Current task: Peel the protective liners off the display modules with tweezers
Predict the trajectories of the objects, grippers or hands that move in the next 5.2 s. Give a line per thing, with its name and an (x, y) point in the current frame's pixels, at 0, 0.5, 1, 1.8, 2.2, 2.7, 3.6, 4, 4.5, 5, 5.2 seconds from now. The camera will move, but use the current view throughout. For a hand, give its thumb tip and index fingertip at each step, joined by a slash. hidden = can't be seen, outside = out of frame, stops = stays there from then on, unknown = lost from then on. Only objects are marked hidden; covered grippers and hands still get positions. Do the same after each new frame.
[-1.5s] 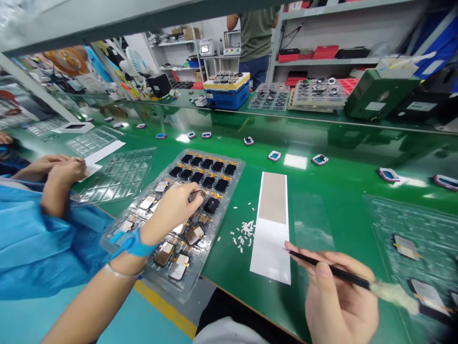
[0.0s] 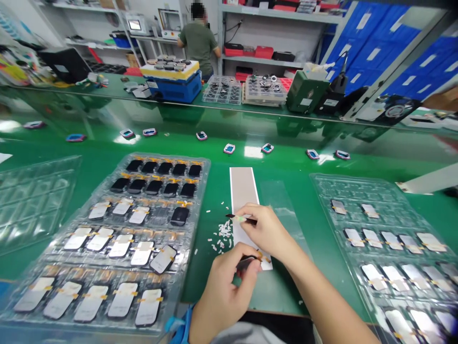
black tweezers with wrapped grip: (249, 221) (282, 231) (282, 236) (283, 239) (284, 239) (280, 214) (290, 203) (320, 209) (332, 242) stops
display module with orange flex cable: (248, 262) (241, 250) (243, 251) (246, 250) (246, 249) (243, 248) (262, 234) (256, 228) (265, 236) stops
left hand: (254, 260)/(258, 264) (246, 240)/(240, 244) (249, 245)/(245, 248) (248, 241)/(244, 246) (250, 242)/(245, 245) (246, 243)/(247, 246) (261, 237)/(269, 227) (260, 229)/(262, 230) stops
right hand: (241, 221)/(232, 222) (251, 240)/(251, 250) (251, 246)/(253, 253) (250, 242)/(253, 250) (252, 242)/(255, 251) (271, 217)/(264, 234) (272, 201)/(276, 203) (302, 208)/(307, 208) (302, 234)/(315, 238) stops

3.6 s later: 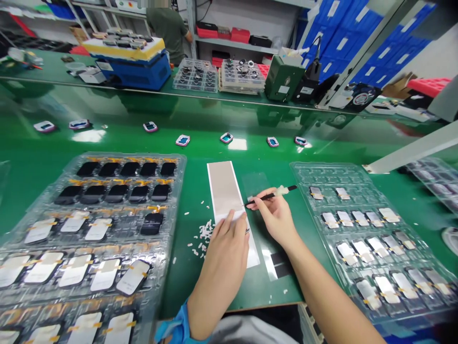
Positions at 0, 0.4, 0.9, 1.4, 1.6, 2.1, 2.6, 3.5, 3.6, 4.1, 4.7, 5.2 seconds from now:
black tweezers with wrapped grip: (271, 196) (299, 200) (312, 235) (311, 235) (310, 234) (310, 233) (309, 231) (306, 237) (309, 237) (275, 280) (243, 266) (240, 261)
display module with orange flex cable: (245, 230) (237, 227) (245, 235) (245, 235) (244, 235) (245, 235) (220, 283) (152, 218) (148, 218) (127, 223) stops
display module with orange flex cable: (152, 224) (152, 224) (152, 224) (152, 224) (152, 224) (152, 224) (152, 224) (151, 219) (151, 218) (223, 257) (224, 247) (215, 241)
left hand: (245, 233)/(252, 221) (242, 227)/(245, 228) (237, 224)/(239, 224) (238, 227)/(240, 226) (238, 227)/(241, 227) (239, 226)/(241, 229) (222, 270)/(215, 270) (157, 216)/(151, 224) (151, 213)/(146, 225) (224, 250)/(231, 259) (229, 237)/(235, 241) (220, 236)/(225, 238)
right hand: (253, 196)/(258, 197) (282, 201)/(287, 200) (283, 229)/(296, 233) (282, 228)/(295, 232) (281, 228)/(294, 232) (280, 228)/(291, 231) (284, 225)/(299, 226) (279, 233)/(292, 236) (281, 232)/(293, 234) (251, 251)/(244, 251) (243, 234)/(233, 233) (237, 234)/(225, 233)

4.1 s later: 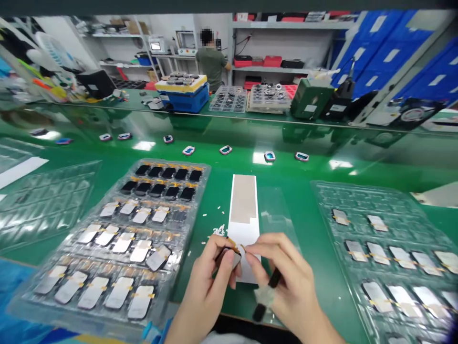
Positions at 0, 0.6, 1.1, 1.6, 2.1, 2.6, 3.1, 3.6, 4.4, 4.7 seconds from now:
black tweezers with wrapped grip: (270, 287) (245, 270) (243, 265) (250, 226) (256, 224) (259, 232) (278, 214) (278, 212) (301, 211) (313, 237)
display module with orange flex cable: (228, 255) (231, 249) (223, 242) (224, 248) (223, 245) (226, 247) (233, 247) (251, 247) (236, 234) (241, 240)
left hand: (230, 250)/(235, 261) (237, 242)/(242, 247) (228, 239)/(233, 242) (225, 238)/(228, 242) (230, 240)/(229, 239) (229, 241)/(231, 244) (234, 242)/(238, 245) (248, 249)/(258, 235) (241, 233)/(243, 236) (248, 230)/(245, 230)
right hand: (252, 255)/(245, 253) (249, 240)/(240, 238) (243, 239)/(233, 237) (238, 227)/(234, 233) (229, 237)/(233, 247) (232, 237)/(234, 250) (263, 212)/(253, 227) (258, 211)/(261, 216) (283, 208)/(285, 210) (286, 230)/(290, 230)

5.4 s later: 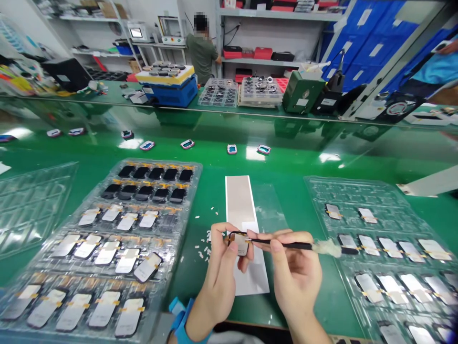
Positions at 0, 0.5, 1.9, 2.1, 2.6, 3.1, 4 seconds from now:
black tweezers with wrapped grip: (303, 247) (302, 244) (298, 242) (297, 240) (314, 246) (305, 248) (260, 302)
display module with orange flex cable: (240, 245) (240, 244) (238, 245) (237, 244) (188, 276) (168, 218) (168, 218)
display module with orange flex cable: (111, 190) (111, 190) (111, 190) (111, 190) (111, 190) (111, 190) (198, 276)
left hand: (232, 235)/(238, 237) (233, 236)/(238, 238) (236, 235)/(238, 239) (238, 234)/(235, 239) (189, 260)/(197, 263) (151, 198)/(152, 200) (194, 268)/(206, 265)
right hand: (274, 238)/(278, 242) (273, 238)/(276, 240) (273, 237)/(275, 238) (272, 237)/(273, 239) (284, 236)/(289, 240) (278, 241)/(285, 245) (243, 269)/(233, 268)

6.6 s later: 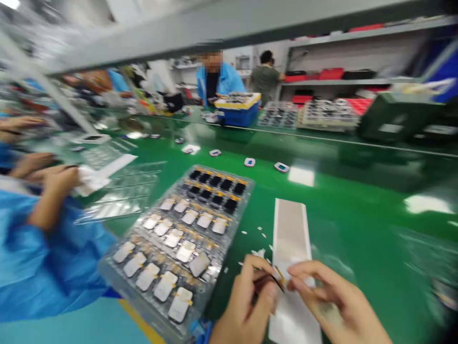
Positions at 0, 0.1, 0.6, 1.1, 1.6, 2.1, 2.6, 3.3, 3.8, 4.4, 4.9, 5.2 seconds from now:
black tweezers with wrapped grip: (328, 311) (325, 311) (319, 298) (309, 289) (311, 296) (312, 291) (311, 288) (338, 266) stops
display module with orange flex cable: (266, 281) (269, 285) (273, 293) (275, 294) (275, 294) (276, 291) (276, 291) (297, 296) (297, 296) (300, 300) (302, 301) (308, 308)
white sheet of beige stickers: (292, 262) (292, 262) (292, 262) (292, 262) (292, 262) (292, 262) (292, 262) (292, 262) (292, 262) (292, 262) (292, 262) (300, 285)
left hand: (270, 284)/(274, 280) (270, 282)/(268, 283) (272, 286)/(268, 285) (271, 287)/(269, 283) (269, 282)/(266, 282) (275, 285)/(270, 281) (279, 286)/(271, 279) (296, 301)/(308, 285) (295, 299)/(306, 283) (294, 298)/(305, 291) (294, 299)/(309, 289) (302, 308)/(312, 303)
right hand: (288, 295)/(285, 285) (293, 285)/(286, 289) (282, 287)/(279, 295) (279, 286)/(281, 298) (279, 285)/(280, 296) (281, 283)/(284, 296) (280, 280)/(282, 293) (311, 257)/(314, 261) (312, 256)/(316, 260) (316, 259)/(317, 261) (316, 261)/(316, 264) (315, 265)/(317, 268)

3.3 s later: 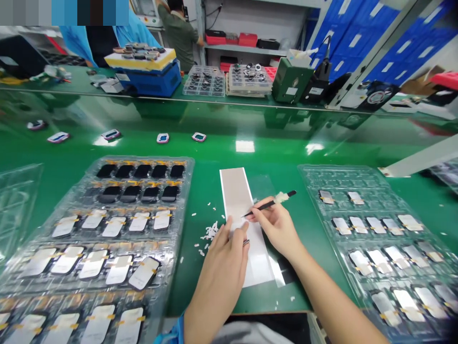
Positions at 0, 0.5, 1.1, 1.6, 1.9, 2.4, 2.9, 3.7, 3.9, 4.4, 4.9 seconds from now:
black tweezers with wrapped grip: (269, 204) (269, 204) (270, 206) (270, 206) (268, 206) (285, 200) (301, 234) (302, 236) (302, 236) (310, 236) (320, 233)
display module with orange flex cable: (245, 243) (245, 243) (246, 244) (248, 244) (253, 247) (252, 247) (243, 243) (243, 243) (244, 243) (234, 242) (197, 290)
white sheet of beige stickers: (240, 219) (240, 219) (240, 219) (240, 219) (248, 232) stops
left hand: (246, 245)/(253, 229) (246, 244)/(252, 228) (245, 244)/(252, 234) (245, 245)/(254, 231) (251, 247)/(258, 239) (250, 248)/(259, 243) (237, 231)/(241, 234) (239, 232)/(243, 235) (238, 231)/(243, 236) (236, 230)/(233, 235) (194, 281)/(206, 277)
right hand: (251, 208)/(254, 209) (251, 206)/(255, 208) (254, 207)/(256, 208) (254, 209)/(256, 211) (254, 212)/(257, 213) (271, 203)/(274, 204) (274, 234)/(281, 235) (273, 233)/(282, 237) (272, 233)/(282, 237) (284, 233)/(289, 232) (287, 227)/(295, 229)

